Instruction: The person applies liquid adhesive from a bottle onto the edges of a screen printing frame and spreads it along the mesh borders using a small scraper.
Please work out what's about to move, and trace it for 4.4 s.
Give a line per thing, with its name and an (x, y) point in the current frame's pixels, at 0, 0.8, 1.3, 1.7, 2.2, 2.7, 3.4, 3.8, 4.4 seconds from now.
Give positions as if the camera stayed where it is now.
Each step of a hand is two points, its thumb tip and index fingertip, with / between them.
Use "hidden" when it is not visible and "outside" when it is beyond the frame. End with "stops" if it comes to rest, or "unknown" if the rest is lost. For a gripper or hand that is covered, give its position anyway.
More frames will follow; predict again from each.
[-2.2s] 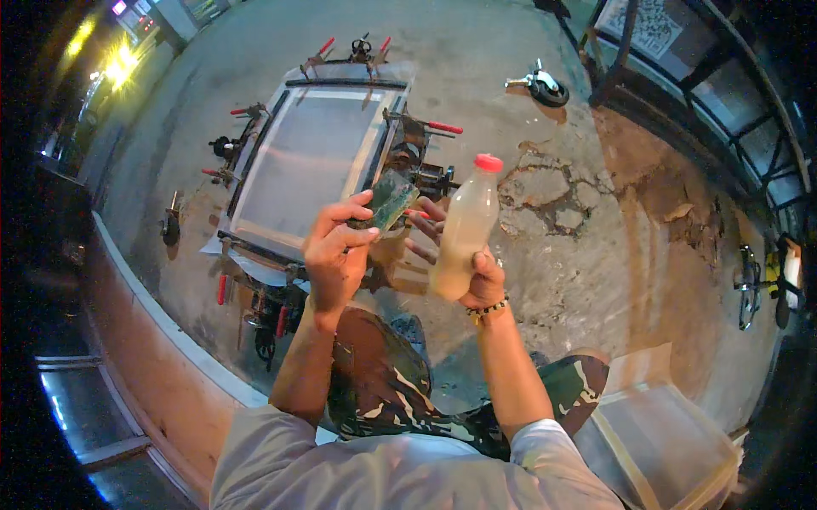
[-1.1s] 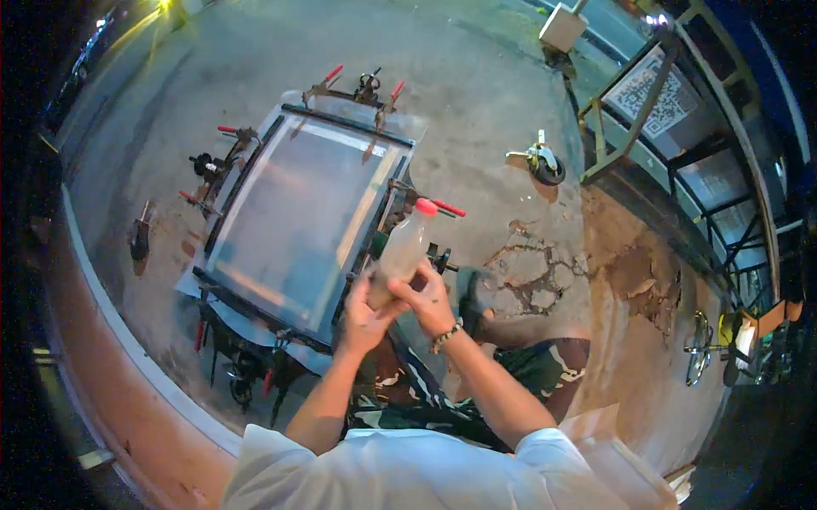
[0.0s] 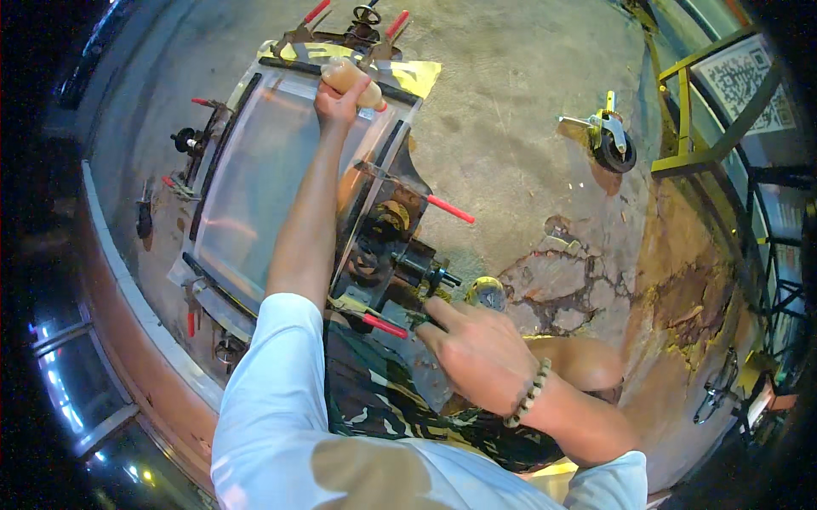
plastic adhesive bottle with red cap: (352, 84) (356, 79) (354, 74) (344, 89) (329, 112) (310, 146) (286, 197) (281, 221) (262, 273)
small dark green scraper: (420, 320) (407, 320) (412, 326) (413, 331) (427, 346) (431, 346) (404, 290) (401, 300) (427, 310)
left hand: (370, 77)/(353, 69) (369, 74)/(350, 70) (370, 71)/(350, 65) (357, 84)/(340, 75) (345, 107)/(324, 97) (322, 138)/(303, 129) (296, 191)/(280, 182) (290, 215)/(275, 209) (268, 266)/(255, 264)
right hand: (442, 350)/(433, 337) (431, 360)/(418, 341) (432, 367)/(413, 341) (439, 371)/(422, 348) (456, 384)/(433, 360) (467, 361)/(440, 356) (433, 302)/(412, 295) (420, 299)/(399, 279) (442, 304)/(425, 291)

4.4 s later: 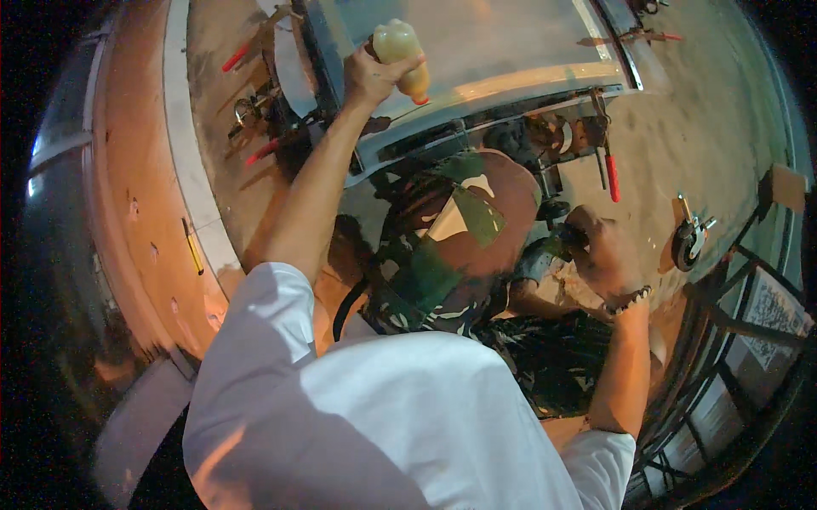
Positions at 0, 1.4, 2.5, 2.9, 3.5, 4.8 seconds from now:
plastic adhesive bottle with red cap: (402, 60) (338, 82) (321, 21) outside outside (261, 202)
small dark green scraper: (562, 242) (564, 227) (585, 267) (587, 291) (575, 298) (540, 99)
left hand: (423, 59)/(399, 45) (356, 83)/(340, 74) (337, 15)/(302, 6) outside outside (261, 204)/(272, 203)
right hand: (581, 250)/(576, 227) (574, 230)/(570, 216) (600, 271)/(601, 256) (596, 297)/(602, 282) (587, 307)/(592, 294) (550, 107)/(557, 96)

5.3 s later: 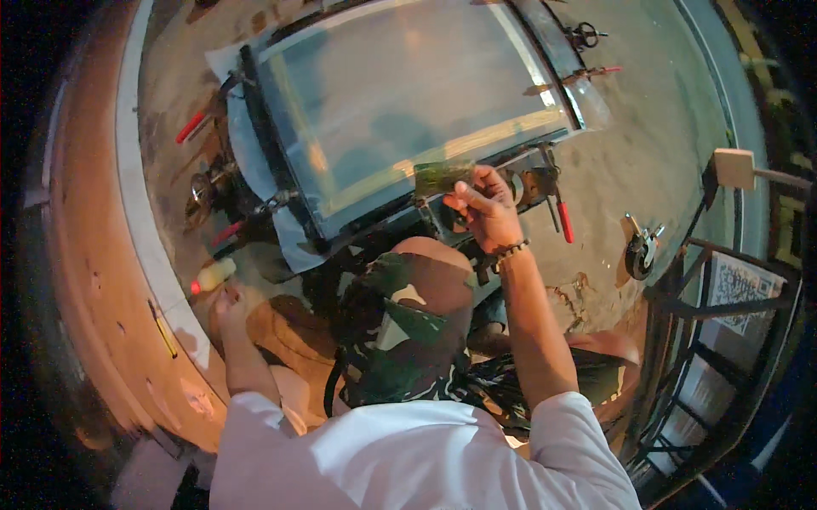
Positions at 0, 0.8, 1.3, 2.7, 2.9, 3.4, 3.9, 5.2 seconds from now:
small dark green scraper: (443, 178) (536, 110) (548, 107) (547, 95) (540, 103) (549, 100) (554, 96) (535, 112)
left hand: (222, 291)/(229, 287) (541, 117)/(535, 117) (548, 111)/(542, 98) (551, 106)/(547, 94) (542, 113)/(538, 99) (554, 105)/(549, 94) (557, 106)/(553, 95) (535, 110)/(530, 100)
right hand: (462, 186)/(472, 176) (591, 244)/(590, 230) (615, 299)/(608, 283) (523, 173)/(529, 165) stops

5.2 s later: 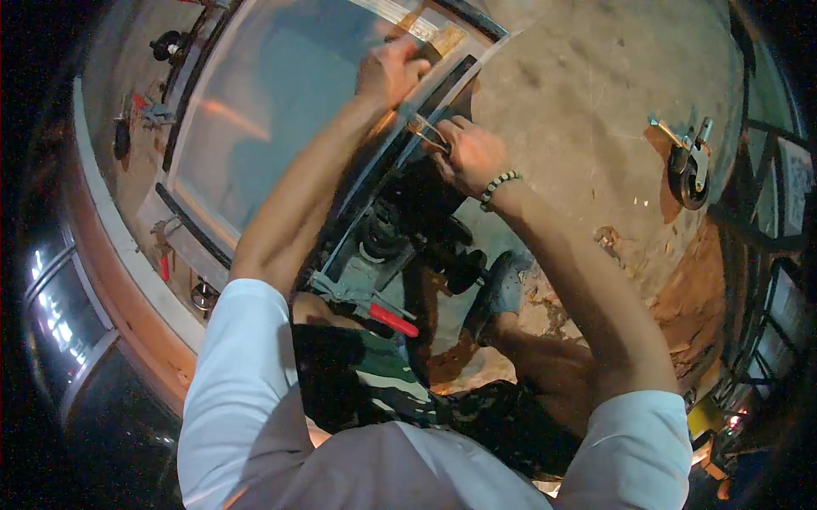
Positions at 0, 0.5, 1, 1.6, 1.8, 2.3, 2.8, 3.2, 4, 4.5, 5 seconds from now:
small dark green scraper: (425, 55) (397, 63) (410, 75) (388, 74) (399, 58) (453, 28) (392, 60) (379, 85) (391, 94) (350, 122) (384, 100)
left hand: (420, 54)/(410, 44) (408, 76)/(395, 68) (405, 70)/(395, 61) (397, 85)/(387, 76) (411, 68)/(401, 59) (449, 27)/(438, 14) (404, 70)/(392, 60) (385, 95)/(372, 85) (386, 98)/(375, 88) (362, 133)/(351, 120) (379, 101)/(369, 90)

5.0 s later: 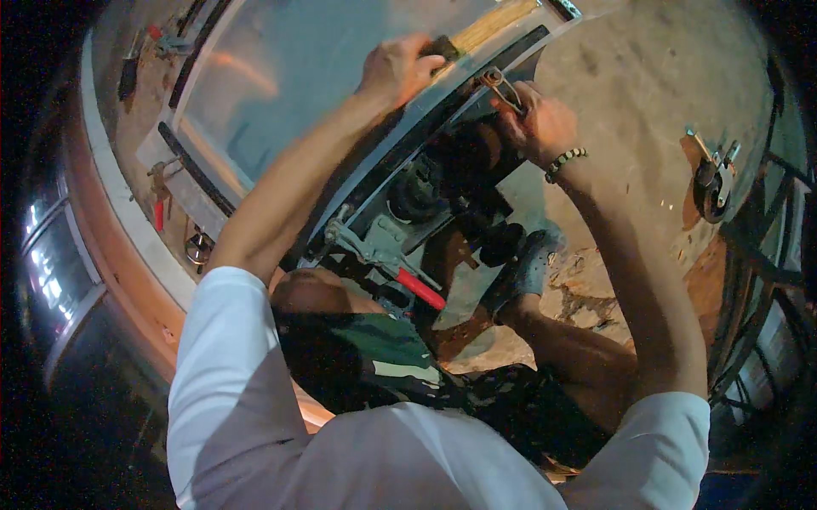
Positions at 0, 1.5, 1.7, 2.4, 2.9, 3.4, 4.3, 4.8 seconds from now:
small dark green scraper: (439, 52) (387, 112) (397, 104) (409, 93) (448, 27) (512, 10) outside (458, 48)
left hand: (434, 52)/(423, 40) (379, 107)/(368, 97) (395, 109)/(386, 96) (408, 102)/(398, 88) (456, 41)/(447, 30) (508, 7)/outside (504, 7)/outside (455, 45)/(445, 32)
right hand: (500, 104)/(515, 98) (513, 105)/(517, 84) (517, 105)/(521, 85) (517, 103)/(526, 84) (502, 105)/(516, 99) (498, 118)/(509, 106) (496, 113)/(508, 104) (498, 105)/(514, 100)

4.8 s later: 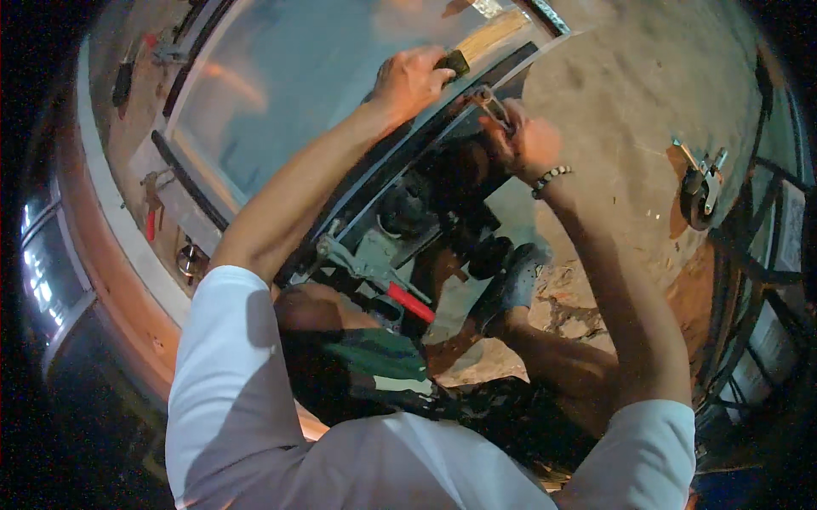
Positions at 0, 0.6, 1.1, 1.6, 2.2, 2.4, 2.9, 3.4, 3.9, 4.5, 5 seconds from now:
small dark green scraper: (452, 65) (383, 120) (346, 146) (327, 158) (330, 160) (331, 161) (342, 169) (353, 122) (332, 155) (291, 200) (296, 223)
left hand: (449, 63)/(439, 49) (381, 126)/(372, 111) (347, 155)/(340, 144) (338, 170)/(330, 159) (337, 175)/(332, 164) (336, 175)/(330, 164) (333, 169)/(326, 158) (360, 138)/(353, 124) (327, 163)/(318, 152) (299, 208)/(290, 197) (286, 225)/(278, 215)
right hand: (489, 122)/(504, 117) (502, 116)/(508, 95) (385, 245)/(400, 230) (375, 261)/(390, 242) (385, 260)/(391, 237) (383, 260)/(390, 237) (379, 262)/(387, 238) (376, 262)/(389, 244) (379, 263)/(386, 242) (387, 257)/(392, 238) (389, 254)/(394, 239)

